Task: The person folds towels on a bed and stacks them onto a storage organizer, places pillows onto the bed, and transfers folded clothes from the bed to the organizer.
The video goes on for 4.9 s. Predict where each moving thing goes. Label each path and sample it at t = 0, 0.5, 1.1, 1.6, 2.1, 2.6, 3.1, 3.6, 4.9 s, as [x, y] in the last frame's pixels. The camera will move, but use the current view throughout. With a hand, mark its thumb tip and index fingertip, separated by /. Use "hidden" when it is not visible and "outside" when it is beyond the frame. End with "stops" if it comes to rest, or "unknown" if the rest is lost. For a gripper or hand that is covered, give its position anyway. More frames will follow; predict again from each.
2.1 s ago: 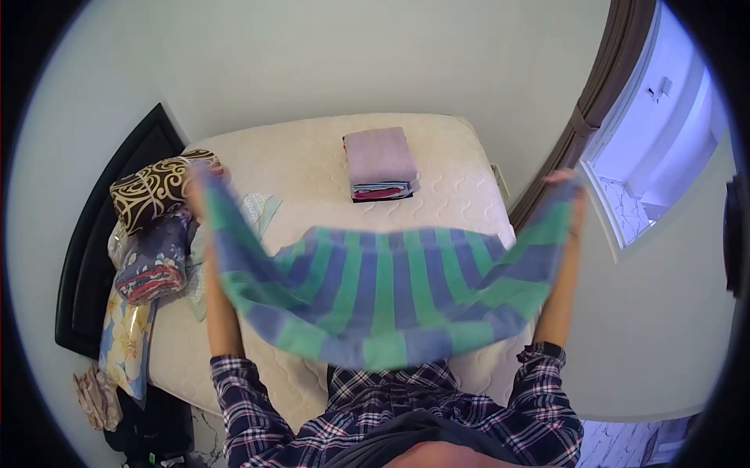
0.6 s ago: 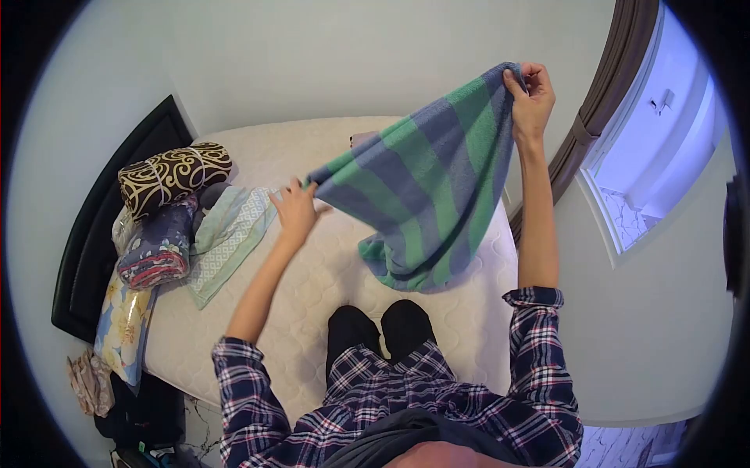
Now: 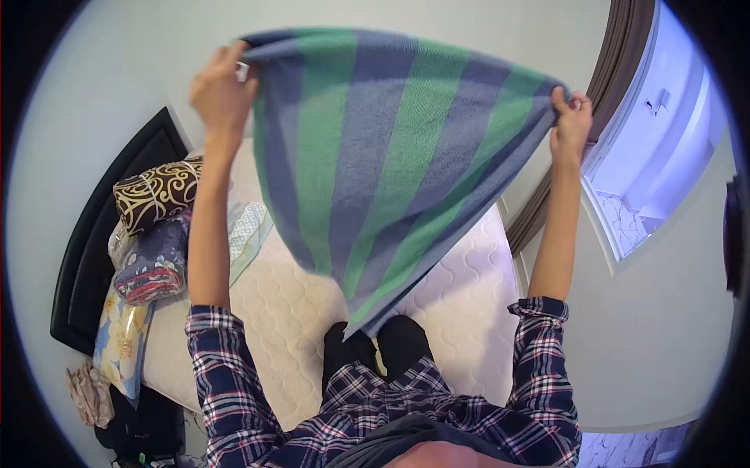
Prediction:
green and blue striped towel: [381, 158] [473, 145] [413, 253] [405, 245] [401, 248] [399, 252] [394, 248] [396, 241] [369, 242]
left hand: [254, 65]/[246, 48] [364, 37]/[357, 32] [289, 251]/[286, 251] [333, 298]/[329, 302] [306, 300]/[299, 289] [285, 280]/[289, 280] [306, 253]/[300, 257] [319, 249]/[308, 243] [371, 246]/[384, 251]
right hand: [555, 87]/[570, 93] [622, 88]/[640, 101] [314, 336]/[312, 330] [377, 303]/[373, 285] [488, 287]/[486, 278] [515, 269]/[514, 264] [486, 248]/[491, 249] [471, 237]/[481, 227] [380, 268]/[388, 246]

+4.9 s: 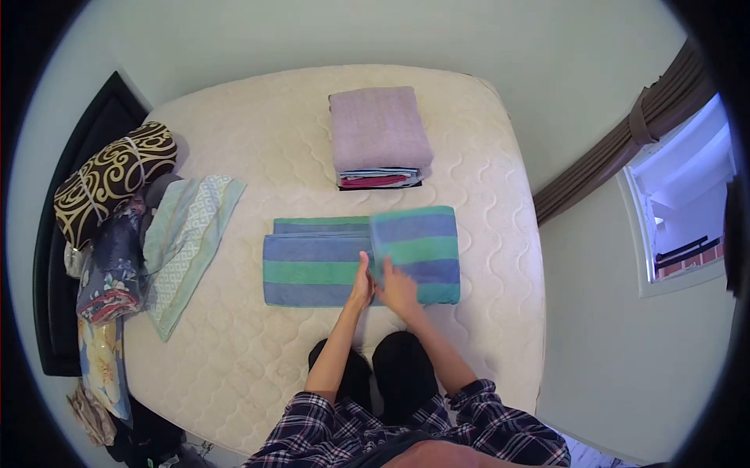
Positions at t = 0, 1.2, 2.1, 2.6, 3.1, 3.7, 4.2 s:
green and blue striped towel: [366, 257] [339, 254] [279, 263] [286, 263] [289, 271] [384, 108] [381, 112]
left hand: [367, 254]/[384, 255] [395, 303]/[359, 276] [280, 298]/[285, 289] [276, 298]/[291, 295] [250, 281]/[265, 276] [345, 92]/[352, 104] [347, 101]/[330, 114]
right hand: [379, 285]/[391, 254] [371, 252]/[399, 229] [284, 283]/[279, 262] [292, 242]/[307, 215] [317, 265]/[322, 242] [416, 103]/[424, 101] [410, 113]/[427, 113]

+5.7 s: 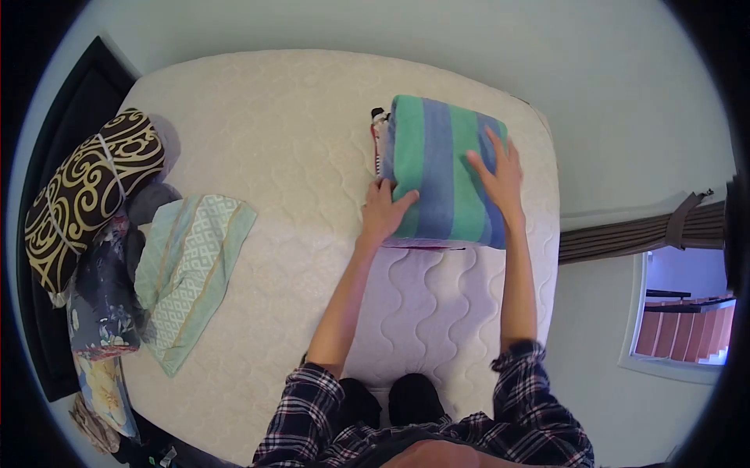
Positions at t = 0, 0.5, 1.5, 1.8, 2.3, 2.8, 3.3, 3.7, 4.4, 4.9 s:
light green patterned towel: [190, 271] [190, 271] [190, 270] [192, 269] [361, 352] [397, 360] [391, 354] [403, 341] [399, 366] [391, 327]
left hand: [413, 193]/[392, 185] [405, 187]/[390, 198] [221, 311]/[196, 294] [217, 308]/[205, 298] [419, 408]/[416, 395] [353, 366]/[354, 352] [351, 379]/[354, 364] [265, 404]/[257, 402] [255, 358]/[233, 343] [304, 363]/[279, 354]
right hand: [470, 155]/[491, 130] [463, 173]/[486, 149] [437, 185]/[446, 160] [421, 233]/[428, 213] [412, 374]/[415, 354] [455, 373]/[462, 363] [402, 322]/[395, 315] [542, 342]/[545, 339] [551, 326]/[569, 316] [443, 339]/[458, 324]

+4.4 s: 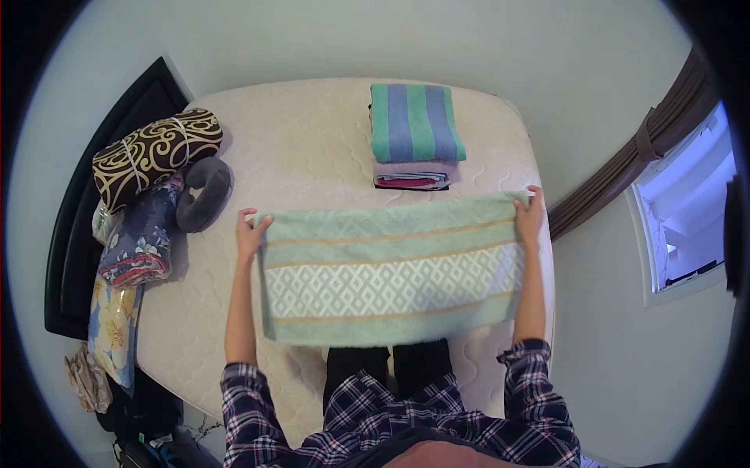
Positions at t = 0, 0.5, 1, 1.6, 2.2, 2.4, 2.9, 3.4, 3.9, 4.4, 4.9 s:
light green patterned towel: [393, 271] [392, 257] [430, 254] [430, 253] [430, 255] [433, 251] [424, 250] [424, 258] [417, 132] [417, 113] [416, 115]
left hand: [270, 219]/[256, 213] [310, 278]/[290, 273] [428, 279]/[418, 251] [397, 250]/[394, 233] [375, 253]/[354, 250] [376, 255]/[370, 248] [435, 245]/[420, 224] [410, 268]/[408, 265] [377, 123]/[393, 123] [392, 120]/[383, 120] [396, 124]/[375, 134]
right hand: [519, 204]/[530, 189] [435, 257]/[446, 239] [430, 258]/[430, 257] [421, 267]/[426, 252] [376, 288]/[392, 263] [377, 286]/[397, 259] [449, 277]/[448, 256] [448, 273]/[447, 269] [459, 133]/[450, 125] [443, 121]/[448, 118] [447, 127]/[461, 132]

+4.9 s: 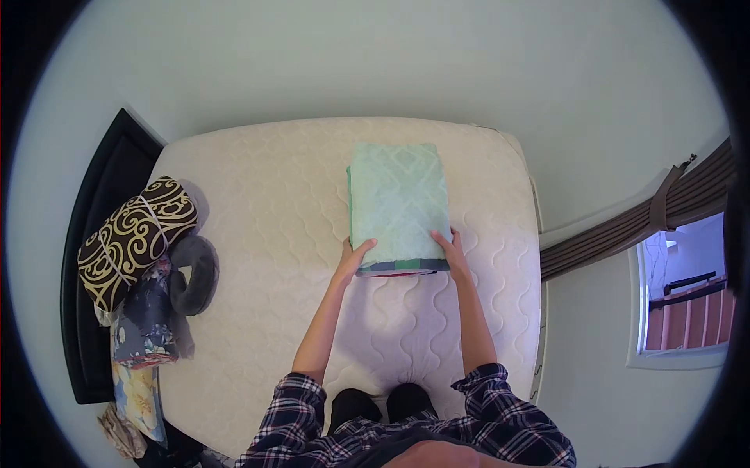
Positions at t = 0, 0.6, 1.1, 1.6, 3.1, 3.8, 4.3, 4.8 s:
green and blue striped towel: [403, 266] [403, 266] [420, 280] [409, 289] [415, 390] [397, 458] stops
light green patterned towel: [398, 204] [397, 201] [395, 197] [392, 203] [401, 295] [422, 336] stops
stack of folded clothes with lilac top: [401, 273] [401, 273] [395, 270] [389, 276] [403, 360] [397, 400] stops
left hand: [372, 240]/[351, 236] [340, 264]/[343, 264] [358, 262]/[365, 267] [352, 265]/[363, 270] [378, 399]/[377, 396] [350, 453]/[332, 433] unknown
right hand: [433, 235]/[450, 226] [452, 265]/[452, 266] [430, 259]/[430, 253] [426, 272]/[425, 267] [442, 342]/[442, 333] [394, 433]/[408, 417] [388, 424]/[405, 407] [408, 427]/[411, 418]

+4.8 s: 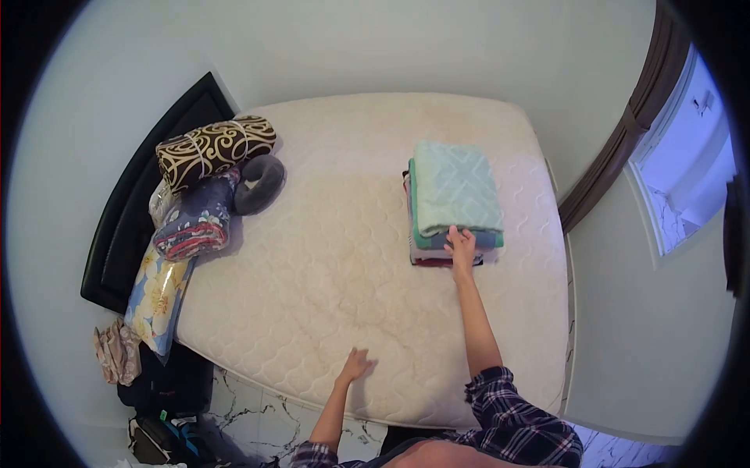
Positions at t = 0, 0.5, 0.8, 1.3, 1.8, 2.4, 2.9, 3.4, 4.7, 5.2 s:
light green patterned towel: [456, 187] [452, 178] [471, 213] [375, 400] outside hidden hidden hidden hidden hidden
left hand: [374, 361]/[367, 349] [398, 370]/[393, 362] [415, 297]/[434, 285] [356, 443]/[360, 424] outside unknown
right hand: [455, 224]/[456, 226] [456, 185]/[463, 184] [501, 249]/[495, 222] [449, 410]/[417, 405] outside unknown

